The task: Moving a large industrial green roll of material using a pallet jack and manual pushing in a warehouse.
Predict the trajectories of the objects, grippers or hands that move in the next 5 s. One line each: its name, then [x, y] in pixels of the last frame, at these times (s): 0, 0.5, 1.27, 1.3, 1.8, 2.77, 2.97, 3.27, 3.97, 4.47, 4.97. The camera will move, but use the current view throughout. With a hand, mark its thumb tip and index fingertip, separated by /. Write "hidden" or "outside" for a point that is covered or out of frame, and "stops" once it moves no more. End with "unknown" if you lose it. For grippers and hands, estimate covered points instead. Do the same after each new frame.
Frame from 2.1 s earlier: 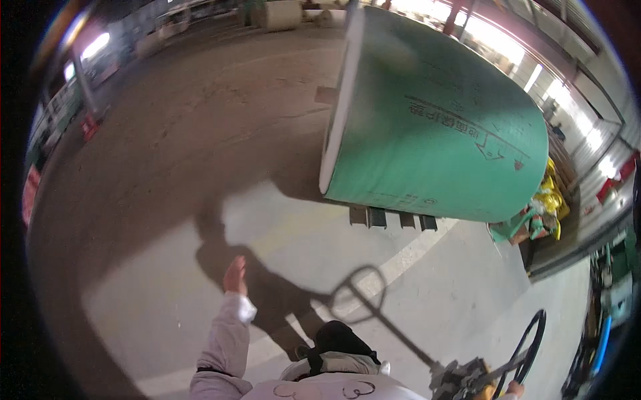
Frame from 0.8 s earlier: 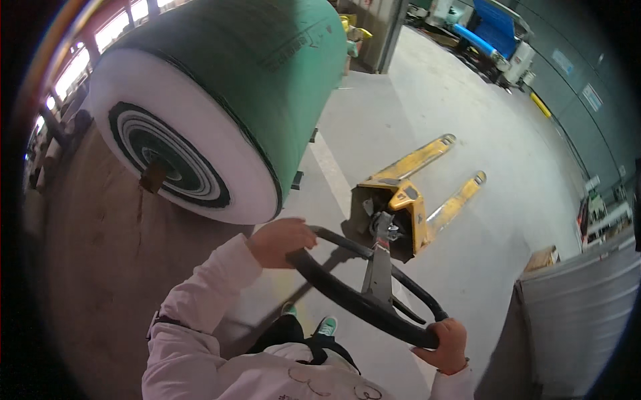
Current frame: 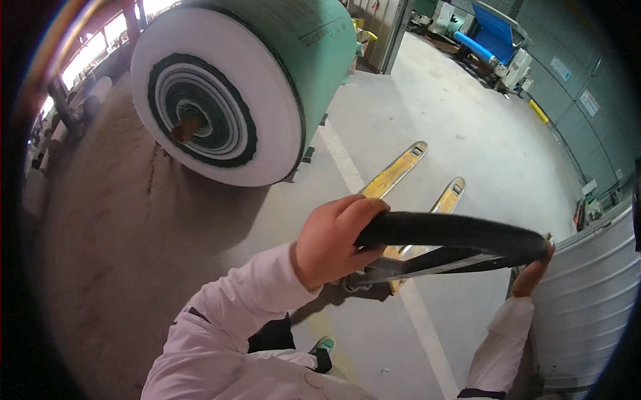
yellow pallet jack: [391, 260] [403, 234] [403, 244] [403, 246] [416, 262] [321, 238] [289, 34] stops
left hand: [380, 249]/[387, 216] [447, 230]/[466, 182] [435, 132]/[430, 105] [438, 133]/[435, 103] [450, 192]/[447, 169] [149, 247]/[147, 234] [147, 211]/[148, 201] [109, 192]/[110, 182] [97, 139]/[97, 131] [70, 154]/[70, 151] [106, 87]/[107, 84]
right hand: [553, 248]/[541, 240] [568, 298]/[577, 291] [517, 363]/[525, 361] [519, 355]/[525, 353] [539, 314]/[539, 319] [523, 336]/[523, 329] [457, 274]/[462, 269] [229, 140]/[230, 137] [132, 55]/[135, 51] [111, 76]/[116, 67] [138, 58]/[142, 54]

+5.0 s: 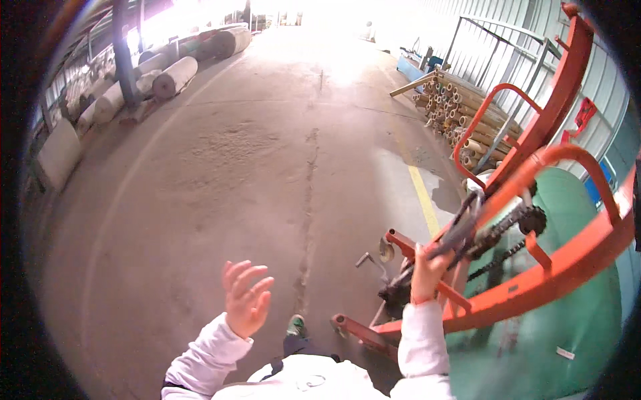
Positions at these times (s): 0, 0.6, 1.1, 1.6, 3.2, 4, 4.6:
large green roll of material: [541, 305] [541, 305] [537, 293] [539, 284] [528, 267] [528, 267] [538, 263]
red manual stacker lift: [486, 245] [477, 233] [476, 245] [472, 241] [473, 254] [486, 252] [486, 252]
left hand: [267, 291]/[272, 283] [421, 170]/[431, 151] [468, 147]/[463, 147] [461, 141]/[457, 141] [449, 150]/[448, 149] [465, 156]/[471, 158] [502, 189]/[508, 185]
right hand: [419, 245]/[437, 242] [433, 259]/[433, 263] [436, 284]/[436, 286] [438, 285]/[435, 288] [377, 230]/[374, 230] [471, 196]/[469, 201] [510, 196]/[517, 200]

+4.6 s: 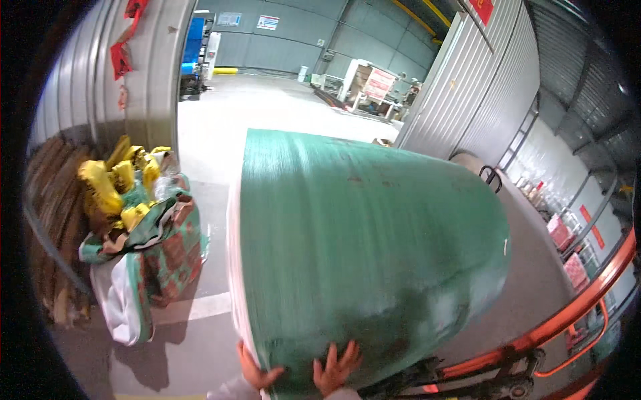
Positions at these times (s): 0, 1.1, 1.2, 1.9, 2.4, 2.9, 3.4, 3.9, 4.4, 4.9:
large green roll of material: [361, 250] [335, 185] [333, 180] [317, 164] [325, 174] [323, 174] [314, 160] [313, 165] [325, 168] [329, 156]
left hand: [283, 369]/[246, 341] [253, 164]/[246, 139] [260, 140]/[255, 121] [262, 119]/[259, 108] [259, 110]/[257, 101] [251, 123]/[250, 112] [234, 140]/[227, 135] [240, 116]/[238, 116] [262, 90]/[262, 93] [275, 99]/[270, 98]
right hand: [315, 359]/[333, 343] [286, 195]/[297, 183] [292, 166]/[303, 155] [294, 116]/[304, 111] [261, 150]/[272, 140] [267, 155]/[281, 147] [247, 154]/[259, 145] [252, 133]/[261, 126] [265, 115]/[273, 109] [278, 117]/[288, 112]

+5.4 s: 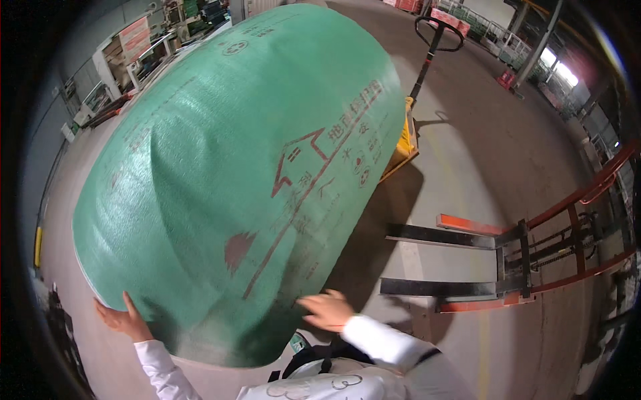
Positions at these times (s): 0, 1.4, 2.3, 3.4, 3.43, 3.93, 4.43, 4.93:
large green roll of material: [240, 185] [276, 134] stops
yellow pallet jack: [405, 142] [405, 142] [405, 142] [430, 94] [431, 95] [424, 91] [415, 102] [419, 95]
left hand: [127, 288]/[103, 291] [384, 101]/[370, 97] [341, 143]/[332, 143] [460, 32]/[455, 29] [460, 32]/[453, 29] [464, 42]/[457, 37] [480, 71]/[478, 72] [475, 80]/[473, 81]
right hand: [311, 319]/[305, 301] [494, 203]/[490, 206] [483, 134]/[482, 139] [483, 82]/[481, 83] [483, 79]/[481, 81] [446, 35]/[445, 26] [466, 58]/[463, 60] [459, 68]/[457, 69]

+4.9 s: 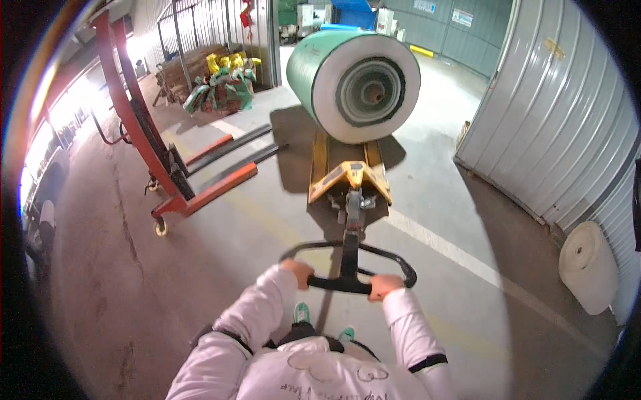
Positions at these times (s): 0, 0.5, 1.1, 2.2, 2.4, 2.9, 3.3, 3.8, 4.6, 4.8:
yellow pallet jack: [351, 178] [347, 180] [349, 179] [348, 178] [352, 178] [349, 182] [346, 190] [352, 204] [352, 249] [357, 276]
left hand: [302, 286]/[305, 281] [302, 330]/[303, 323] [300, 334]/[300, 328] [301, 316]/[303, 310] [298, 290]/[299, 282] [312, 306]/[316, 296] [298, 317]/[302, 307] [311, 342]/[315, 336] outside outside
right hand: [371, 298]/[372, 292] [368, 339]/[369, 334] [369, 342]/[370, 336] [369, 329]/[371, 322] [377, 300]/[379, 289] [378, 313]/[378, 302] [367, 330]/[370, 320] [384, 350]/[384, 340] outside outside

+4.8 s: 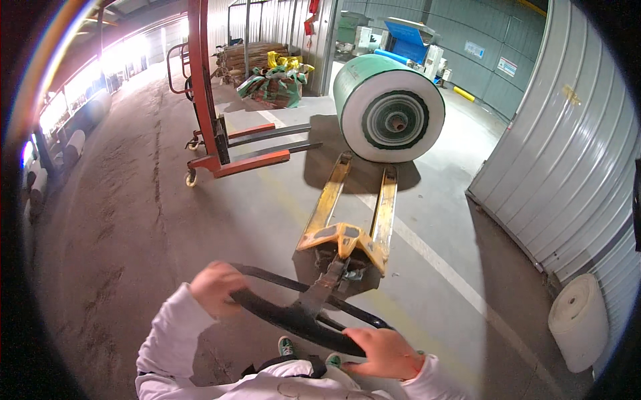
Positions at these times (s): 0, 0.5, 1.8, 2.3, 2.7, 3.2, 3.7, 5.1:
yellow pallet jack: [346, 238] [335, 274] [233, 171] stops
red manual stacker lift: [208, 122] [208, 122] [208, 122] [208, 122] [208, 122] [207, 107] [215, 103] [217, 114]
left hand: [242, 304]/[245, 291] [245, 202]/[240, 189] [109, 278]/[110, 267] [67, 286]/[65, 283] [91, 189]/[91, 187] [90, 173]/[90, 171] [146, 108]/[148, 106] [182, 78]/[182, 78]
right hand: [349, 361]/[354, 338] [409, 271]/[423, 258] [152, 270]/[142, 262] [71, 146]/[75, 147] [90, 110]/[88, 108] [163, 89]/[175, 84] [170, 83]/[168, 86] [165, 89]/[163, 92]

